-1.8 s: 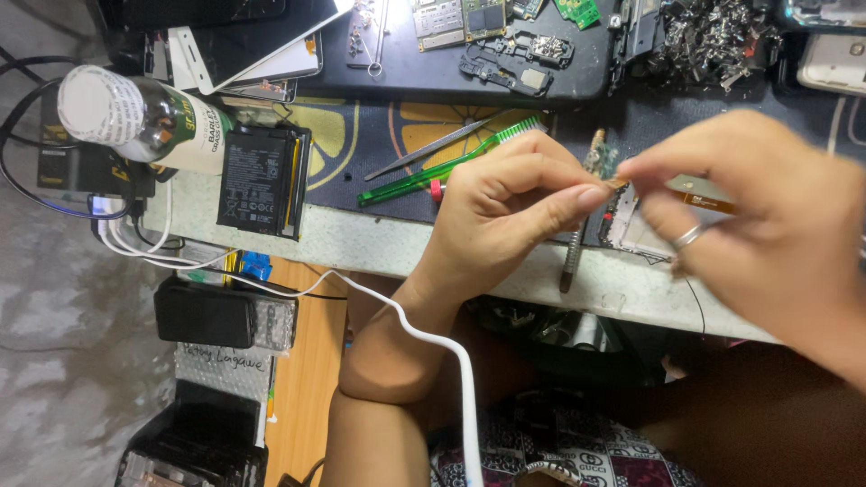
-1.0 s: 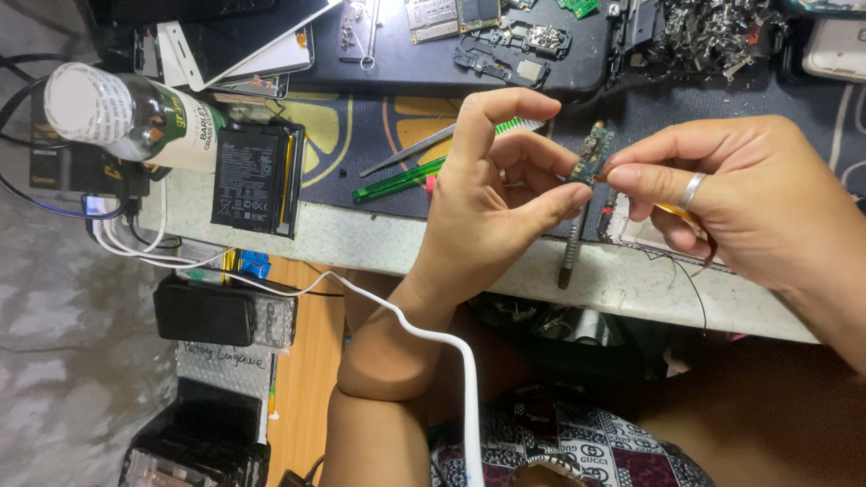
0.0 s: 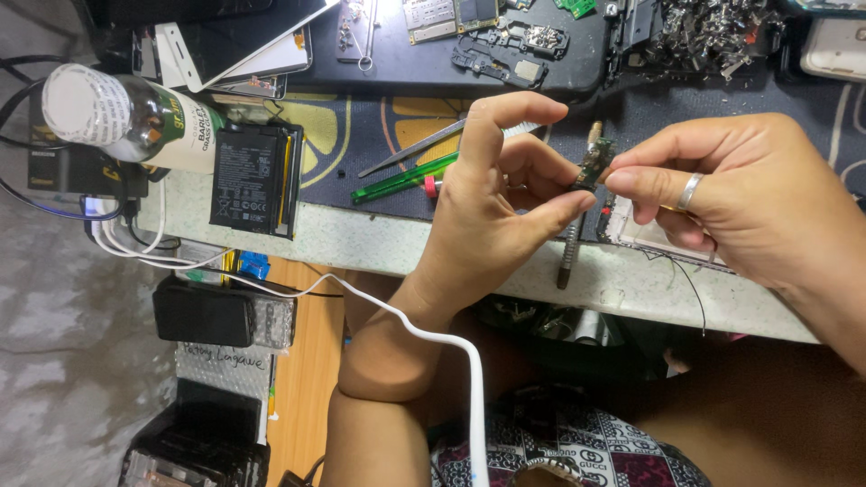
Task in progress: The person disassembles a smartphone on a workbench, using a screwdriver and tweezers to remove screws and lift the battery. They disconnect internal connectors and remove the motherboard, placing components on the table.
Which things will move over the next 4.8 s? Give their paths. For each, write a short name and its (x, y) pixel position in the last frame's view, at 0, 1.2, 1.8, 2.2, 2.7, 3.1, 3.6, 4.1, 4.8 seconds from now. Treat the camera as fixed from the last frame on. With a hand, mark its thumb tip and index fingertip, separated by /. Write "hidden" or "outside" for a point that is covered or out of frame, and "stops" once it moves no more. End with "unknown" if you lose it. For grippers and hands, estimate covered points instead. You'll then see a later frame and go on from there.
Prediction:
small circuit board with orange flex cable: (595, 164) (589, 163) (596, 156) (597, 156) (593, 157) (596, 156) (596, 158) (584, 168) (579, 147)
left hand: (590, 206)/(550, 123) (577, 189)/(532, 121) (577, 182)/(530, 122) (577, 181)/(533, 123) (568, 174)/(523, 115) (579, 186)/(528, 123) (578, 191)/(523, 127) (573, 189)/(512, 136) (567, 172)/(508, 108)
right hand: (625, 177)/(616, 180) (610, 186)/(598, 188) (614, 181)/(606, 181) (619, 174)/(613, 176) (621, 173)/(608, 171) (623, 170)/(614, 168) (618, 174)/(613, 176) (601, 193)/(599, 173) (621, 174)/(611, 153)

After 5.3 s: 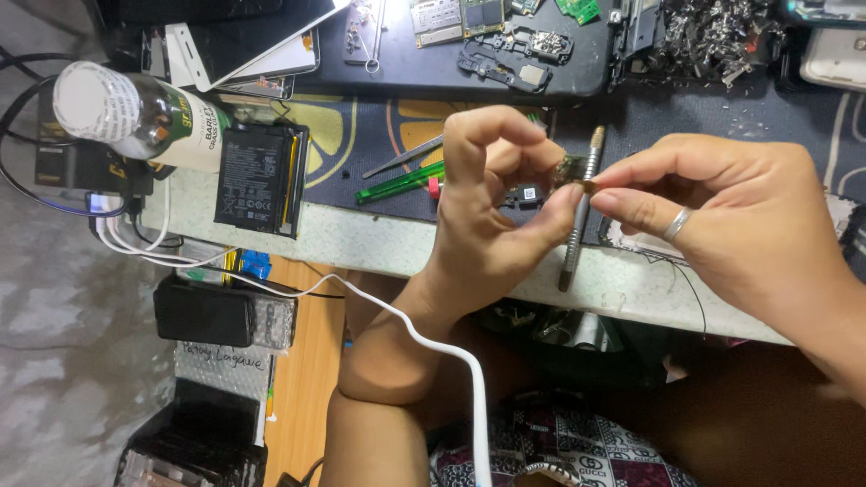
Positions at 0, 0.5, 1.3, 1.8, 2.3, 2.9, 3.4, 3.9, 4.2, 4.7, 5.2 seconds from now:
small circuit board with orange flex cable: (571, 172) (579, 173) (567, 180) (585, 160) (572, 158) (612, 195) (642, 139) (671, 113) (661, 114) (650, 122) (632, 121)
left hand: (578, 197)/(527, 143) (579, 193)/(530, 136) (574, 195)/(524, 154) (558, 166)/(513, 89) (573, 183)/(546, 116) (586, 184)/(597, 169) (577, 158)/(584, 140) (580, 206)/(602, 187) (581, 197)/(598, 162) (590, 196)/(593, 145) (598, 192)/(607, 127)
right hand: (608, 203)/(601, 184) (617, 191)/(609, 181) (605, 213)/(593, 204) (641, 168)/(627, 164) (684, 166)/(668, 154) (632, 234)/(630, 166) (655, 177)/(666, 139) (671, 150)/(698, 120) (660, 150)/(687, 122) (647, 163)/(672, 131) (631, 161)/(656, 133)

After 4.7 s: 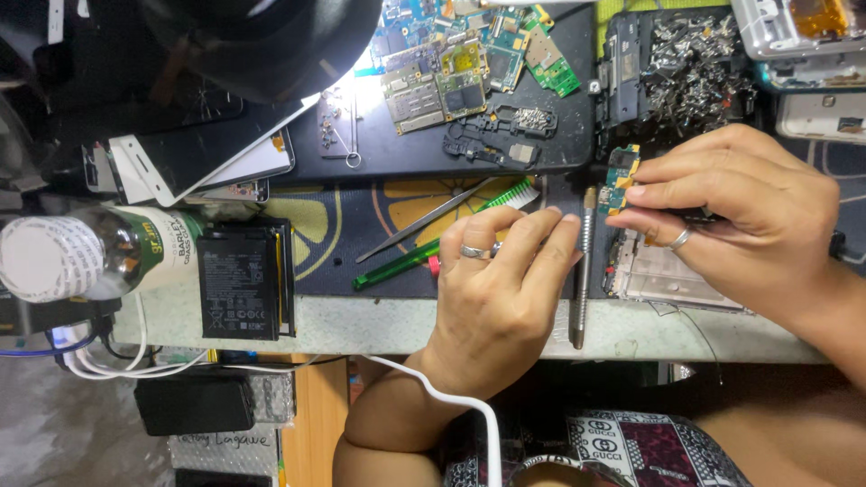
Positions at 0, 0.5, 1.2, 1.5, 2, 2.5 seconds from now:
small circuit board with orange flex cable: (618, 180) (603, 185) (604, 216) stops
left hand: (572, 261)/(569, 214) (580, 257)/(583, 198) (568, 258)/(573, 220) (583, 257)/(575, 218) stops
right hand: (620, 218)/(642, 191) (606, 219)/(628, 194) (637, 204)/(629, 191) (631, 201)/(622, 190) stops

